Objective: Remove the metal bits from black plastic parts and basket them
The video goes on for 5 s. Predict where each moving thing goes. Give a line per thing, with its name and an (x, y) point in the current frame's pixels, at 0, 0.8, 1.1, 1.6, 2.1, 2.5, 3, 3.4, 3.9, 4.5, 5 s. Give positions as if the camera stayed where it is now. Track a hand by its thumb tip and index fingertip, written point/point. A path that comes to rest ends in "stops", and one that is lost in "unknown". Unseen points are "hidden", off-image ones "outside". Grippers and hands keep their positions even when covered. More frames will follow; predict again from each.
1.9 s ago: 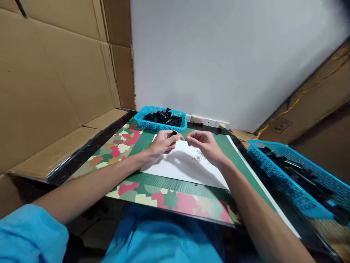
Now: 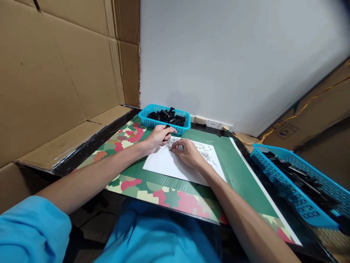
black plastic part: (167, 129) (172, 134) (173, 133) (173, 136) (173, 141) (180, 145) (180, 146) (179, 145) (177, 144) (177, 147) (179, 149)
left hand: (175, 129)/(175, 132) (181, 137)/(178, 141) (184, 136)/(180, 139) (184, 139)/(177, 142) (180, 138)/(183, 141) (183, 145)/(185, 144) (184, 146)/(185, 144) (183, 145)/(183, 146) (183, 143)/(183, 145) (184, 143)/(182, 147) (185, 146)/(178, 150)
right hand: (174, 149)/(171, 150) (182, 138)/(185, 142) (184, 137)/(185, 141) (186, 140)/(184, 141) (188, 139)/(188, 141) (187, 138)/(187, 140) (186, 139)/(186, 140) (188, 140)/(187, 143) (187, 143)/(181, 143) (184, 145)/(184, 146) (195, 133)/(187, 138)

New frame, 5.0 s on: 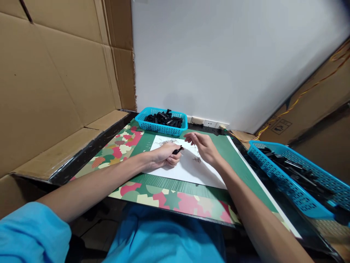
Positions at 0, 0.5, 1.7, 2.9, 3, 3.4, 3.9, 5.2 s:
black plastic part: (177, 150) (179, 152) (179, 153) (177, 147) (177, 147) (176, 146) (176, 143) (178, 141)
left hand: (183, 147)/(176, 151) (184, 149)/(187, 153) (186, 152)/(177, 155) (183, 145)/(180, 149) (184, 146)/(178, 149) (183, 145)/(176, 147) (183, 142)/(178, 145) (185, 142)/(180, 147)
right hand: (191, 134)/(185, 139) (194, 129)/(183, 137) (187, 146)/(185, 150) (187, 145)/(186, 149) (187, 145)/(186, 149) (187, 146)/(187, 149) (183, 144)/(184, 148) (184, 145)/(184, 148)

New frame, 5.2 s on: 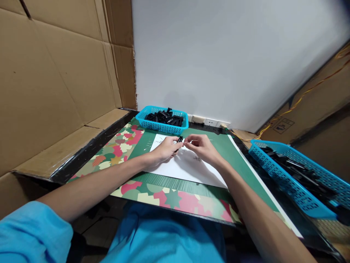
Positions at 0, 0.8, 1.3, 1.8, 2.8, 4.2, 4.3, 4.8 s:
black plastic part: (179, 140) (182, 143) (182, 149) (182, 150) (182, 150) (182, 150) (181, 149) (184, 147)
left hand: (186, 141)/(181, 146) (191, 146)/(185, 151) (187, 155)/(175, 154) (187, 155)/(174, 155) (187, 155)/(175, 156) (184, 153)/(175, 156) (184, 152)/(175, 156) (187, 151)/(179, 149)
right hand: (185, 143)/(185, 146) (194, 136)/(195, 138) (190, 146)/(189, 148) (188, 147)/(187, 149) (190, 148)/(189, 150) (188, 137)/(189, 140) (188, 137)/(188, 140) (195, 131)/(193, 132)

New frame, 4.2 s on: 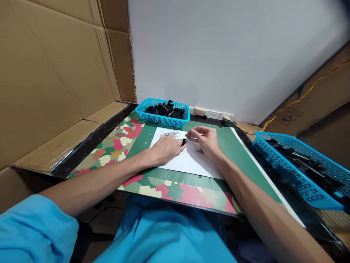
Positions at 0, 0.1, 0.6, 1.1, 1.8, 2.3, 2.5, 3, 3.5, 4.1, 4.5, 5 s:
black plastic part: hidden hidden hidden hidden hidden hidden hidden hidden hidden (172, 101) (183, 121) (181, 130)
left hand: (186, 146)/(176, 149) (186, 145)/(176, 149) (189, 143)/(180, 142) (315, 165)/(287, 162) outside (267, 177)/(271, 177) (166, 115)/(169, 117) (158, 104)/(158, 102) unknown
right hand: (190, 129)/(190, 133) (190, 130)/(190, 133) (198, 123)/(195, 124) unknown

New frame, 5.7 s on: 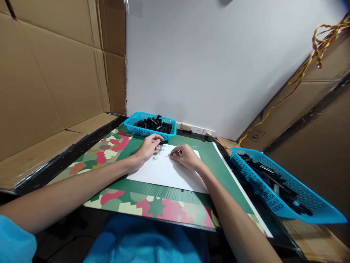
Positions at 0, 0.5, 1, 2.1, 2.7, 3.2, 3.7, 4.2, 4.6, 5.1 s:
black plastic part: (162, 142) (166, 144) (161, 146) (164, 143) (170, 152) (169, 151) (170, 152) (170, 152) (173, 152) (175, 147)
left hand: (162, 139)/(163, 140) (169, 139)/(169, 143) (166, 139)/(167, 140) (166, 150)/(168, 141) (171, 154)/(175, 150) (170, 142)/(172, 147) (171, 144)/(173, 146) (170, 144)/(173, 146) (171, 145)/(174, 145) (172, 143)/(171, 141)
right hand: (172, 156)/(172, 156) (173, 148)/(175, 149) (176, 142)/(178, 143) (175, 142)/(176, 144) (177, 141)/(179, 143) (173, 144)/(174, 145) (172, 143)/(172, 145) (171, 146)/(174, 148) (174, 144)/(169, 144) (176, 142)/(178, 145)

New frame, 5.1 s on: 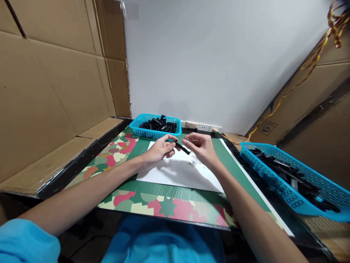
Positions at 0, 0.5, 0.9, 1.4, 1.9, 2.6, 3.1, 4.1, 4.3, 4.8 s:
black plastic part: (181, 147) (178, 146) (175, 153) (176, 156) (175, 154) (174, 154) (175, 154) (157, 134) (157, 136) (164, 141)
left hand: (178, 143)/(177, 141) (176, 150)/(175, 147) (174, 155)/(174, 154) (174, 158)/(174, 161) (174, 158)/(172, 162) (174, 159)/(172, 162) (173, 158)/(171, 162) (165, 135)/(160, 132) (166, 134)/(162, 134) (172, 143)/(169, 142)
right hand: (182, 141)/(184, 144) (181, 148)/(183, 150) (184, 141)/(182, 147) (178, 137)/(173, 146) (174, 141)/(173, 150) (175, 142)/(174, 154) (175, 142)/(171, 152) (167, 158)/(166, 160) (168, 159)/(168, 159) (174, 151)/(176, 154)

